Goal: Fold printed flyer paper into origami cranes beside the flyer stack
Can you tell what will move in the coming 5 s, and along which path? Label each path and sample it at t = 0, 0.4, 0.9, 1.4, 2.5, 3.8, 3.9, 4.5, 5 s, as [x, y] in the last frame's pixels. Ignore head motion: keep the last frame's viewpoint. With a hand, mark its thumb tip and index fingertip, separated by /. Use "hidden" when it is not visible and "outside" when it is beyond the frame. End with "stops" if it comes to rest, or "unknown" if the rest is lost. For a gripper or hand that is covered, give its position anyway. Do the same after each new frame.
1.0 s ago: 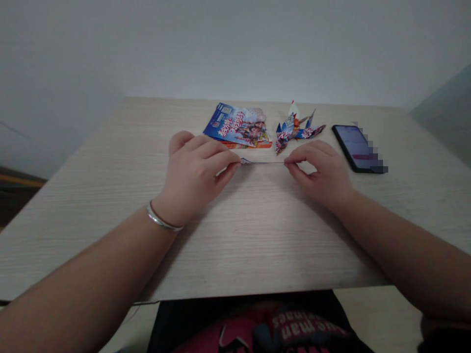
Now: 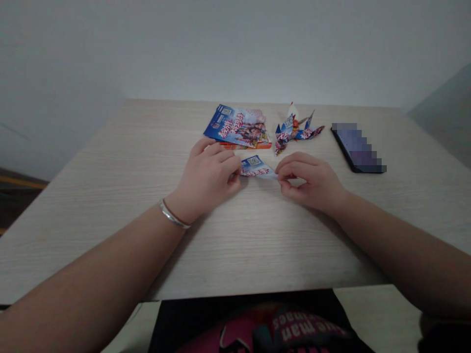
blue and orange printed flyer sheet: [255, 168] [260, 165] [257, 172] [258, 173] [265, 191] [264, 173] [262, 171] [260, 174] [260, 181]
left hand: [237, 173]/[235, 175] [217, 172]/[215, 173] [239, 171]/[231, 165] [245, 186]/[243, 167] [235, 187]/[250, 182] [244, 180]/[232, 189] [239, 174]/[239, 168] [252, 184]/[253, 166] [252, 180]/[244, 147]
right hand: [284, 180]/[281, 185] [299, 173]/[302, 175] [299, 177]/[297, 177] [281, 178]/[276, 164] [293, 180]/[274, 175] [283, 176]/[294, 187] [279, 175]/[282, 182] [267, 179]/[273, 177] [271, 175]/[280, 174]

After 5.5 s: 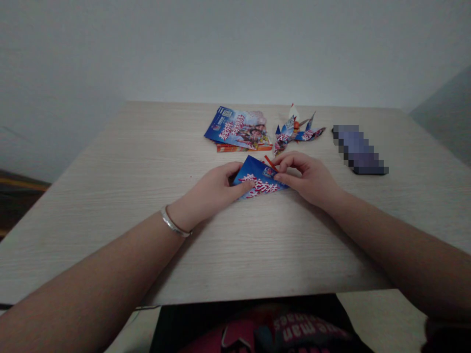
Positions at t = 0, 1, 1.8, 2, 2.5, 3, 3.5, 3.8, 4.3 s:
blue and orange printed flyer sheet: [258, 178] [264, 173] [252, 187] [251, 188] [252, 190] [252, 190] [243, 191] [244, 193] [248, 196]
left hand: [255, 182]/[254, 180] [254, 174]/[248, 184] [248, 170]/[249, 177] [248, 170]/[243, 182] [247, 169]/[246, 178] [248, 169]/[247, 179] [237, 167]/[235, 178] [241, 169]/[239, 179] [248, 170]/[245, 180]
right hand: [273, 176]/[282, 177] [276, 169]/[281, 176] [264, 183]/[265, 180] [264, 184]/[264, 181] [264, 185]/[268, 184] [263, 185]/[267, 186] [271, 186]/[266, 186] [269, 188]/[264, 184] [265, 189]/[267, 192]

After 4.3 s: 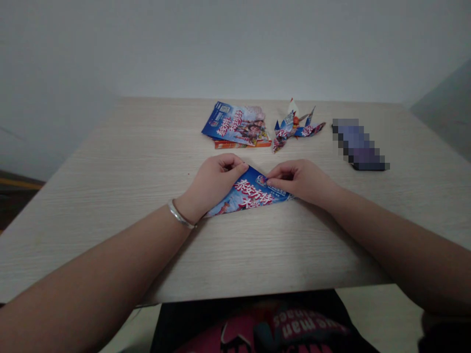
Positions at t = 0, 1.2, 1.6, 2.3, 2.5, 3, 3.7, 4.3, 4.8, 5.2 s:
blue and orange printed flyer sheet: [248, 192] [267, 173] [267, 173] [255, 192] [254, 190] [254, 191] [262, 187] [270, 176] [269, 171] [269, 171]
left hand: [248, 166]/[245, 176] [265, 201]/[264, 172] [263, 200]/[264, 171] [254, 170]/[256, 168] [253, 168]/[252, 167] [252, 170]/[252, 169] [252, 172]/[255, 170] [269, 206]/[267, 179] [268, 214]/[269, 180] [268, 221]/[272, 184]
right hand: [266, 184]/[267, 188] [269, 163]/[273, 167] [269, 162]/[272, 167] [259, 171]/[256, 167] [260, 170]/[255, 167] [258, 170]/[254, 168] [261, 165]/[263, 169] [266, 156]/[267, 160] [269, 151]/[269, 155] [268, 151]/[268, 154]

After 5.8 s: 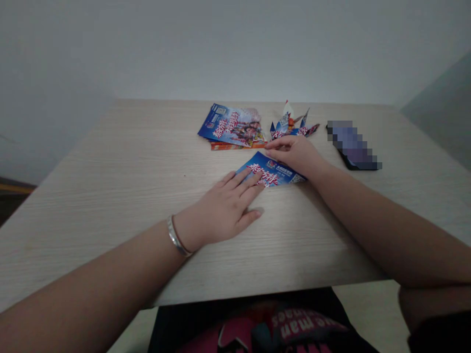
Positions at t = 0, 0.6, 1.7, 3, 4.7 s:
left hand: [261, 215]/[263, 187] [261, 214]/[264, 186] [259, 215]/[262, 184] [250, 206]/[258, 188] unknown
right hand: [266, 154]/[263, 152] [266, 181]/[266, 180] [264, 176]/[263, 159] [293, 189]/[297, 176] [273, 186]/[280, 175]

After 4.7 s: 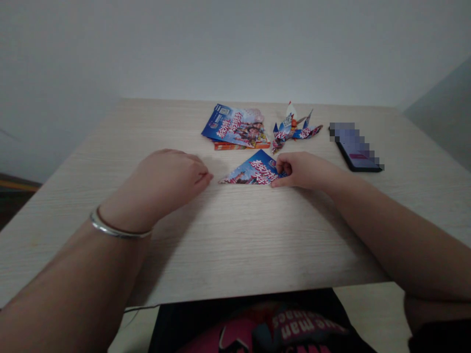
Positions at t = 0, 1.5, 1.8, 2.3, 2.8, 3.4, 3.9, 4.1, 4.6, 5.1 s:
blue and orange printed flyer sheet: [258, 172] [240, 166] [243, 183] [247, 188] [246, 174] [243, 175] [245, 180] [243, 184] [238, 194] [268, 188]
right hand: [272, 185]/[279, 174] [267, 179]/[259, 180] [275, 188]/[261, 187] [275, 184]/[261, 183] [276, 176]/[269, 175] [265, 182]/[265, 176] [261, 185]/[257, 179] [262, 189]/[256, 180] [265, 188]/[258, 182] [266, 183]/[257, 159]

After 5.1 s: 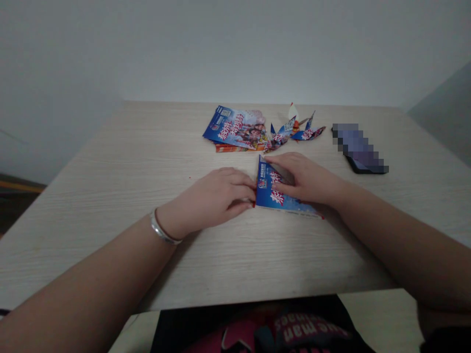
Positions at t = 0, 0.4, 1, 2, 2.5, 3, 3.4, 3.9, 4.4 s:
blue and orange printed flyer sheet: [275, 191] [274, 195] [269, 194] [268, 198] [268, 199] [266, 187] [269, 207] [244, 193] [252, 183]
left hand: [252, 203]/[256, 201] [246, 203]/[258, 192] [255, 211]/[256, 183] [256, 226]/[255, 189] [253, 218]/[255, 187] [247, 197]/[249, 180] [243, 194]/[250, 192] [229, 181]/[238, 167] [252, 201]/[245, 193]
right hand: [272, 186]/[263, 161] [285, 224]/[258, 173] [267, 215]/[255, 175] [262, 201]/[254, 172] [260, 188]/[258, 164] [262, 182]/[257, 158] [269, 183]/[262, 178] [273, 197]/[264, 198] [269, 193]/[273, 198]

